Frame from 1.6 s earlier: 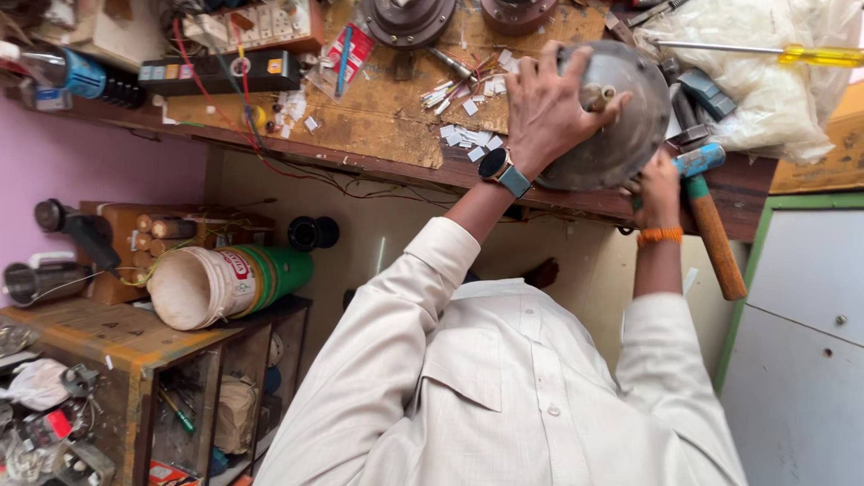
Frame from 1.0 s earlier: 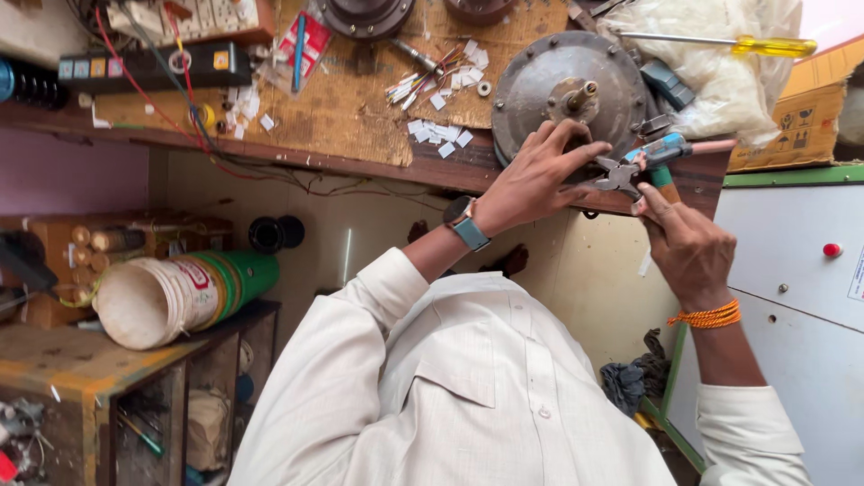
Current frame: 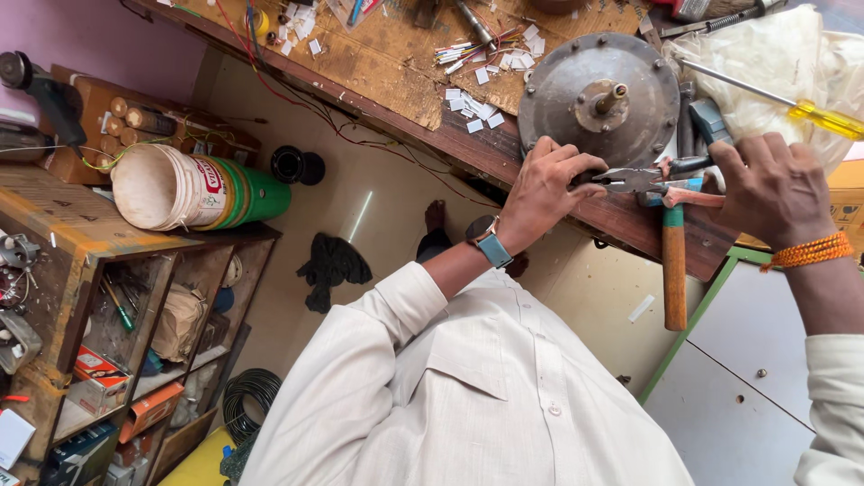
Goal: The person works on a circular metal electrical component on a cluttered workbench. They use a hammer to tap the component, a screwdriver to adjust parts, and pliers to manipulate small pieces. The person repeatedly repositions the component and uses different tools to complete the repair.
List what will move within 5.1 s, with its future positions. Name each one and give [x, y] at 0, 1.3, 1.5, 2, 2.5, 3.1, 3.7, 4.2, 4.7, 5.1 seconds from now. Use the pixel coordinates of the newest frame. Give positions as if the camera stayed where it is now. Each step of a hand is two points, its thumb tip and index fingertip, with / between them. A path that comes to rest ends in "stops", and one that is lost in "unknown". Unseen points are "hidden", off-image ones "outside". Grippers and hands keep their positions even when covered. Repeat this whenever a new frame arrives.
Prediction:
round grey metal motor housing with shaft: [599, 108] [600, 136] [612, 141] [604, 136] [595, 120] [585, 102] [586, 105] [592, 123] [593, 143] [582, 122]
pliers with pink handles: [661, 181] [605, 227] [614, 231] [558, 315] [651, 282] [690, 171] [691, 158] [705, 165] [702, 184] [669, 227]
left hand: [600, 195]/[599, 167] [644, 132]/[647, 63] [664, 145]/[672, 58] [646, 144]/[678, 130] [625, 123]/[636, 100] [623, 169]/[634, 130] [631, 171]/[621, 154] [619, 117]/[579, 85] [627, 125]/[592, 92] [600, 126]/[624, 78]
right hand: [671, 198]/[726, 158] [599, 262]/[618, 295] [598, 284]/[626, 304] [554, 346]/[578, 330] [609, 320]/[636, 294] [706, 183]/[726, 136] [706, 166]/[758, 127] [715, 186]/[769, 154] [705, 219]/[763, 230] [635, 260]/[684, 239]

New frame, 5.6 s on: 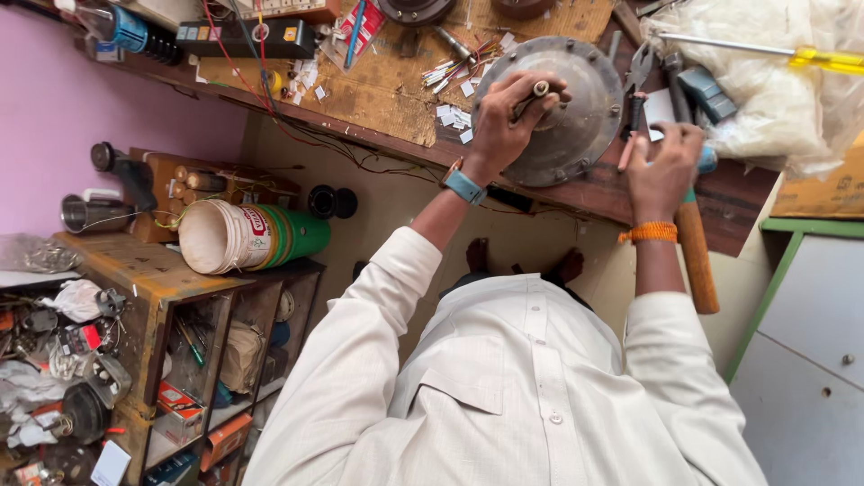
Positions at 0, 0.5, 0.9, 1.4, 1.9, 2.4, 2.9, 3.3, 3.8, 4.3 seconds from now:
round grey metal motor housing with shaft: [549, 111] [539, 111] [550, 110] [563, 117] [571, 122] [560, 119] [557, 119] [558, 110] [556, 111] [564, 113]
blue-headed hammer with wooden handle: [691, 227] [687, 186] [743, 293] [653, 244] [686, 332] [680, 318] [639, 241] [674, 257] [672, 227] [685, 225]
left hand: [552, 100]/[558, 85] [552, 98]/[518, 30] [570, 113]/[570, 21] [568, 128]/[590, 72] [575, 124]/[580, 99] [552, 121]/[576, 107] [550, 115]/[564, 113] [553, 99]/[579, 80] [551, 106]/[564, 107] [547, 109]/[587, 102]
right hand: [634, 132]/[660, 117] [650, 188]/[724, 140] [749, 260]/[809, 260] [672, 233]/[752, 233] [719, 328]/[769, 340] [709, 312]/[754, 316] [668, 223]/[724, 253] [695, 234]/[774, 242] [664, 216]/[776, 222] [709, 208]/[765, 217]

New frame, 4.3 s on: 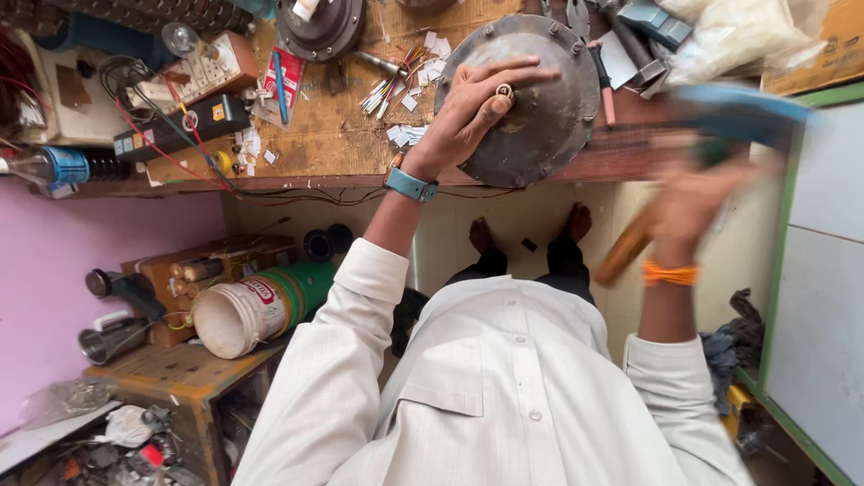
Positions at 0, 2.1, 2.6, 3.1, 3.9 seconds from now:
round grey metal motor housing with shaft: [518, 101] hidden [521, 86] [537, 90] [506, 107]
blue-headed hammer with wooden handle: [689, 173] [667, 223] [728, 237] [641, 188] [582, 204]
right hand: [706, 137]/[770, 128] [663, 209]/[759, 179] [792, 202]/[795, 208] [666, 164]/[799, 170] [599, 185]/[688, 172]

